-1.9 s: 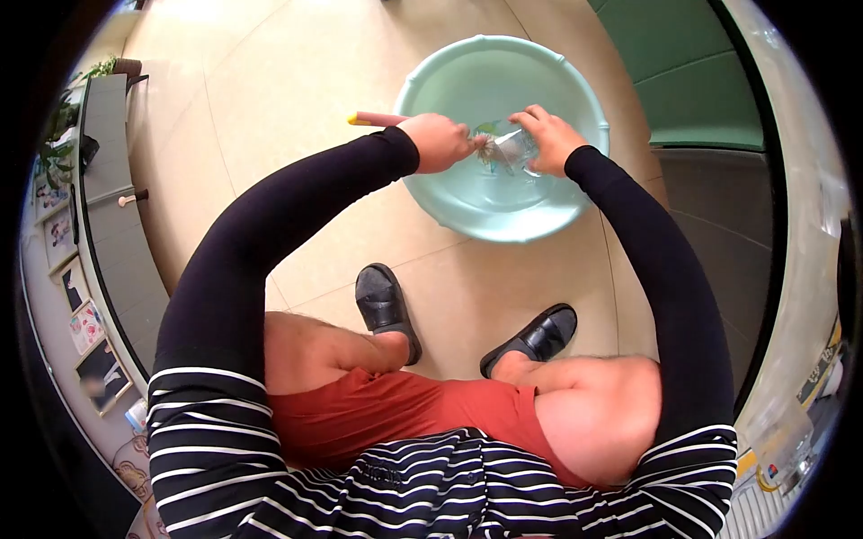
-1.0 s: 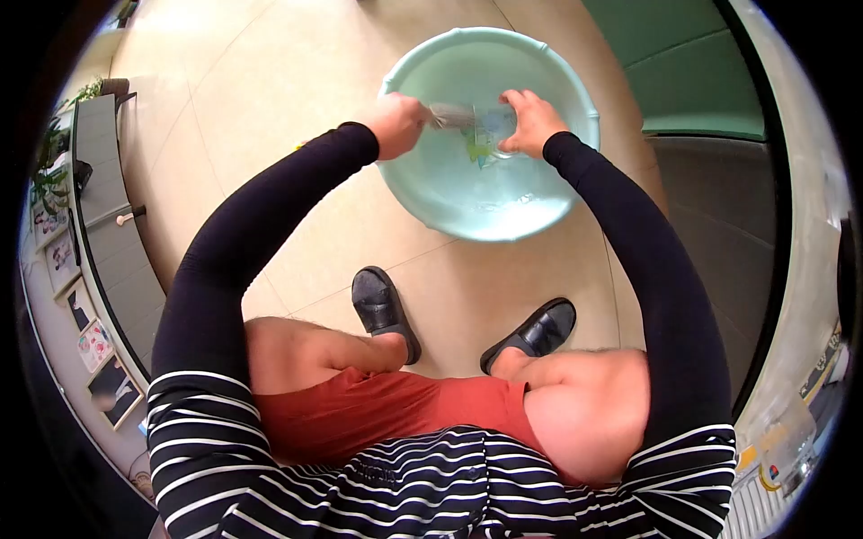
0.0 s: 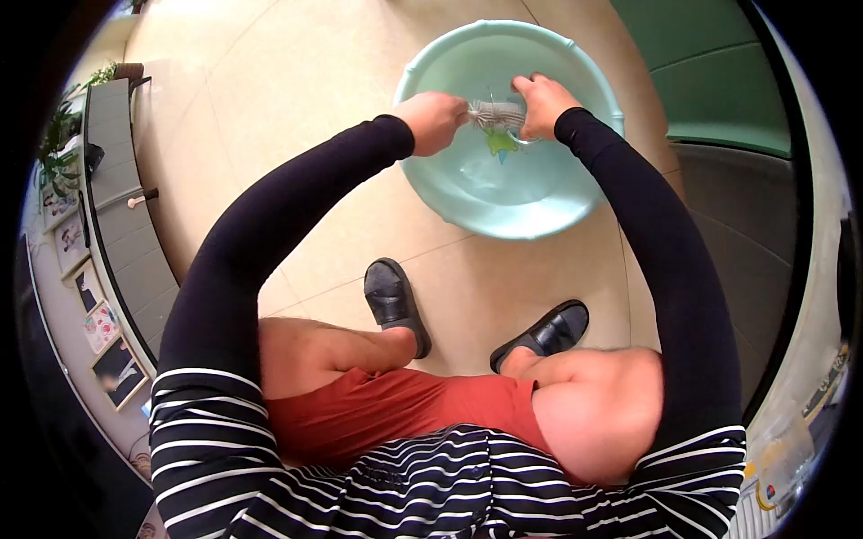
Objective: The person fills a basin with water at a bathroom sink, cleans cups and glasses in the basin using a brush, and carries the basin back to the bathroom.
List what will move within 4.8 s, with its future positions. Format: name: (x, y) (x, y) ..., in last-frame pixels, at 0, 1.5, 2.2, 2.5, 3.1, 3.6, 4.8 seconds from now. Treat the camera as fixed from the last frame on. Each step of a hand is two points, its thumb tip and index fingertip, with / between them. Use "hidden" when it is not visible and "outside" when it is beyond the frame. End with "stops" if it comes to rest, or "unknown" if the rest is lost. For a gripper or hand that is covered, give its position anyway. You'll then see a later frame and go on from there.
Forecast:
bottle brush with pink and yellow handle: (434, 120) (435, 113) (459, 105) (468, 110) (450, 140) (439, 128) (437, 145)
clear glass mug with handle and blue label: (510, 116) (532, 109) (532, 106) (531, 107) (529, 123) (527, 121) (536, 143)
left hand: (456, 117)/(457, 116) (450, 113)/(449, 109) (470, 109)/(468, 109) (480, 121)/(478, 121) (473, 120)/(481, 97) (460, 106)/(466, 87) (452, 124)/(456, 114)
right hand: (528, 126)/(520, 91) (551, 121)/(541, 86) (549, 122)/(536, 86) (549, 122)/(534, 86) (540, 141)/(550, 103) (550, 125)/(557, 101) (547, 101)/(555, 104)

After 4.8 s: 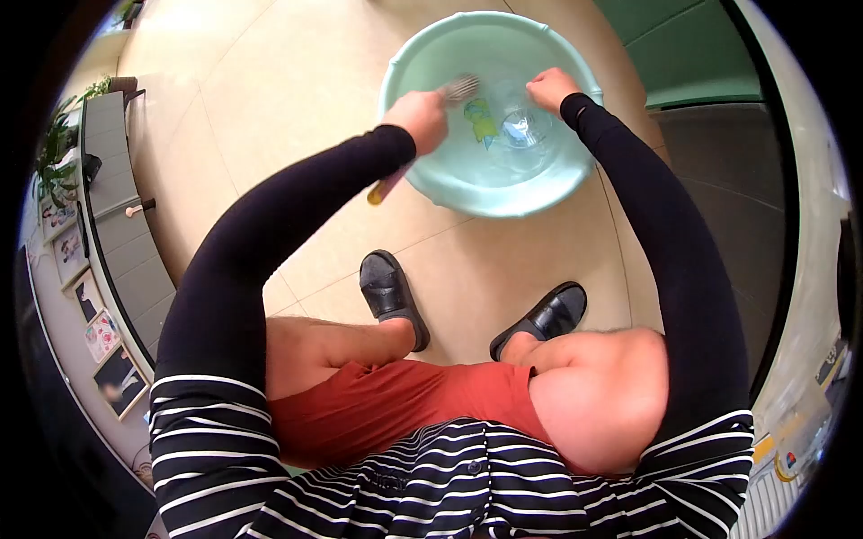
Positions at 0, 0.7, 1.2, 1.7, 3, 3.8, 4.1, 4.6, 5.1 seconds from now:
bottle brush with pink and yellow handle: (422, 132) (426, 125) (409, 91) (472, 78) (394, 87) (398, 114) (381, 120) (403, 102) (431, 99)
clear glass mug with handle and blue label: (519, 127) (514, 106) (513, 105) (519, 106) (538, 93) (538, 99) (482, 102) (476, 107) (486, 108)
left hand: (435, 110)/(439, 102) (433, 108)/(429, 97) (447, 92)/(476, 76) (497, 100)/(496, 100) (430, 91)/(425, 93) (433, 115)/(427, 121) (414, 114)/(415, 117) (436, 114)/(452, 114) (456, 116)/(455, 117)
right hand: (527, 85)/(535, 88) (504, 121)/(532, 76) (514, 127)/(523, 73) (518, 124)/(524, 80) (517, 97)/(516, 85) (512, 90)/(513, 90) (481, 120)/(457, 85) (487, 128)/(480, 74) (486, 130)/(480, 75)

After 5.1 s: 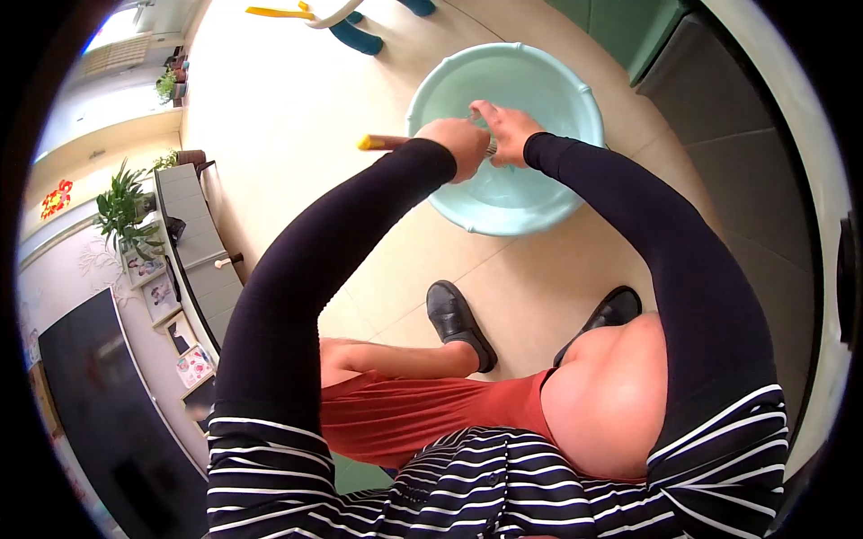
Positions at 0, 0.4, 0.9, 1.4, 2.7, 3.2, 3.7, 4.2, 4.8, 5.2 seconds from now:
bottle brush with pink and yellow handle: (438, 143) (421, 135) (437, 151) (430, 142) (477, 170) (462, 170) (478, 170) (481, 181) (524, 187) (530, 186)
clear glass mug with handle and blue label: (494, 136) (490, 135) (489, 136) (488, 138) (515, 122) (511, 115) (518, 109) (518, 111) (522, 100) (522, 99)
left hand: (462, 151)/(464, 152) (448, 147)/(453, 145) (465, 153)/(463, 155) (459, 149)/(462, 149) (480, 144)/(475, 127) (461, 146)/(460, 142) (480, 142)/(479, 126) (477, 153)/(478, 146) (510, 162)/(497, 154) (519, 161)/(501, 154)
right hand: (497, 156)/(477, 109) (500, 156)/(477, 109) (494, 154)/(474, 110) (485, 155)/(476, 111) (498, 115)/(518, 107) (501, 104)/(523, 111) (507, 83)/(526, 98) (510, 76)/(532, 92) (527, 65)/(539, 85) (529, 64)/(540, 83)

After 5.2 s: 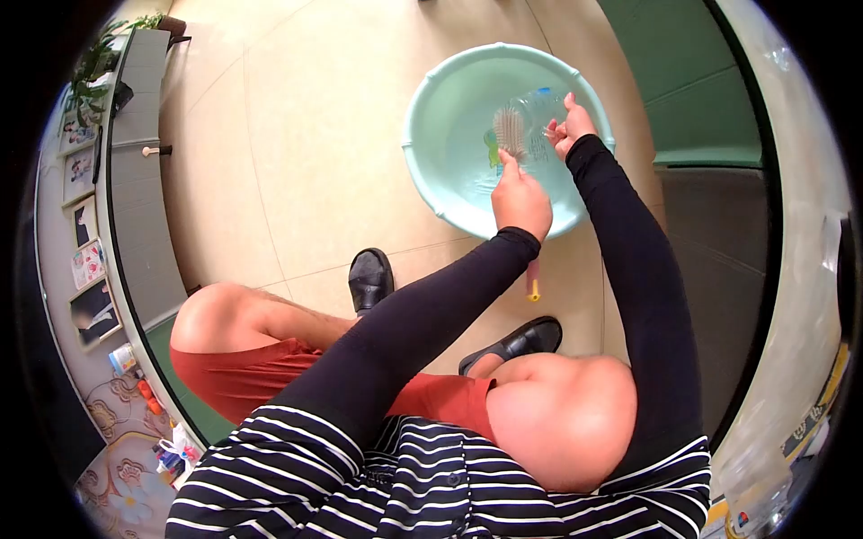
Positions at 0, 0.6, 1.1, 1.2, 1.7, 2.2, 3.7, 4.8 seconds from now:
bottle brush with pink and yellow handle: (520, 199) (454, 155) (396, 86) (385, 97) (422, 104) (409, 103) (453, 107) (441, 106)
clear glass mug with handle and blue label: (539, 115) (531, 119) (520, 177) (521, 190) (561, 167) (518, 121) hidden hidden
left hand: (524, 173)/(506, 156) (461, 124)/(450, 107) (414, 83)/(428, 87) (406, 90)/(421, 92) (439, 93)/(444, 92) (427, 92)/(430, 99) (474, 102)/(476, 108) (456, 106)/(464, 110)
right hand: (569, 91)/(563, 110) (562, 95)/(558, 116) (526, 134)/(535, 169) (518, 143)/(538, 166) (494, 160)/(500, 157) (523, 166)/(548, 86) unknown

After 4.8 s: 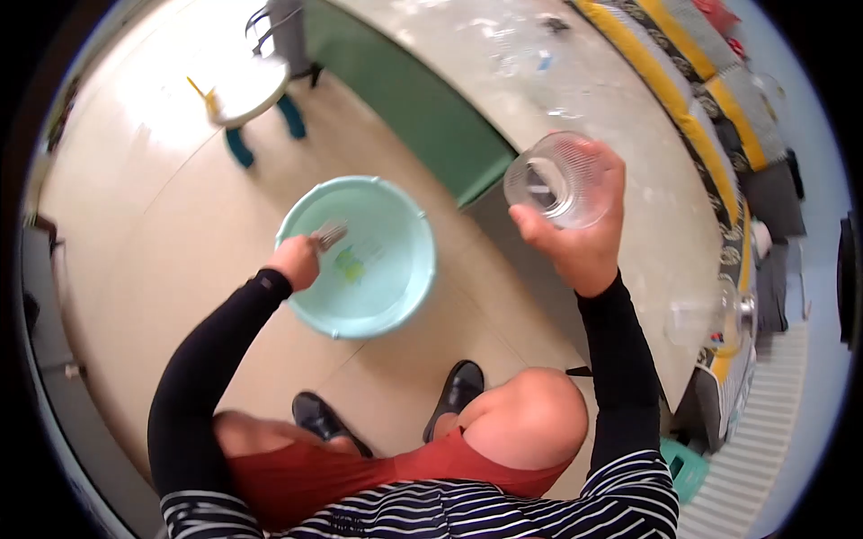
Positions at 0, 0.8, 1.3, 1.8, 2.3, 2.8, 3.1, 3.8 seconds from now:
bottle brush with pink and yellow handle: (299, 256) (287, 279) (308, 285) (329, 283) (316, 288) (333, 287) (337, 296) (353, 289)
clear ribbed cup: (557, 181) (363, 239) (366, 239) (367, 242) (376, 231) (363, 226) (364, 226) (359, 233)
left hand: (310, 251)/(315, 251) (296, 273)/(295, 267) (319, 274)/(320, 266) (335, 268)/(332, 269) (318, 270)/(313, 268) (332, 259)/(340, 268) (335, 262)/(337, 273) (347, 263)/(348, 267)
right hand: (521, 211)/(577, 142) (365, 249)/(353, 232) (370, 253)/(356, 226) (382, 252)/(382, 228) (376, 243)/(372, 227) (366, 240)/(355, 209) (366, 241)/(358, 208) (352, 252)/(376, 225)

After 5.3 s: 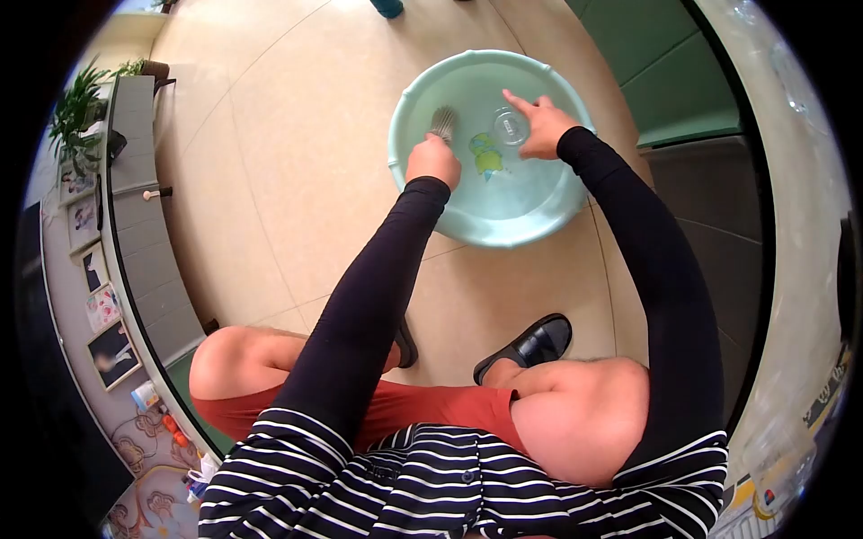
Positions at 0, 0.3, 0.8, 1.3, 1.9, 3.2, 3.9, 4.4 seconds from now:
bottle brush with pink and yellow handle: (434, 162) (438, 159) (444, 166) (432, 133) (440, 158) (401, 123) (410, 163) (417, 145)
clear ribbed cup: (511, 127) (512, 132) (512, 138) (494, 144) (504, 145) (509, 124) (505, 158) (497, 151)
left hand: (440, 151)/(436, 148) (445, 145)/(443, 147) (463, 148)/(462, 148) (458, 139)/(468, 133) (482, 153)/(479, 153) (443, 116)/(437, 118) (444, 158)/(442, 162) (454, 148)/(457, 148)
right hand: (520, 155)/(510, 99) (505, 161)/(496, 116) (519, 159)/(530, 125) (511, 160)/(499, 119) (512, 155)/(502, 117) (511, 138)/(511, 97) (524, 164)/(510, 136) (507, 161)/(496, 127)

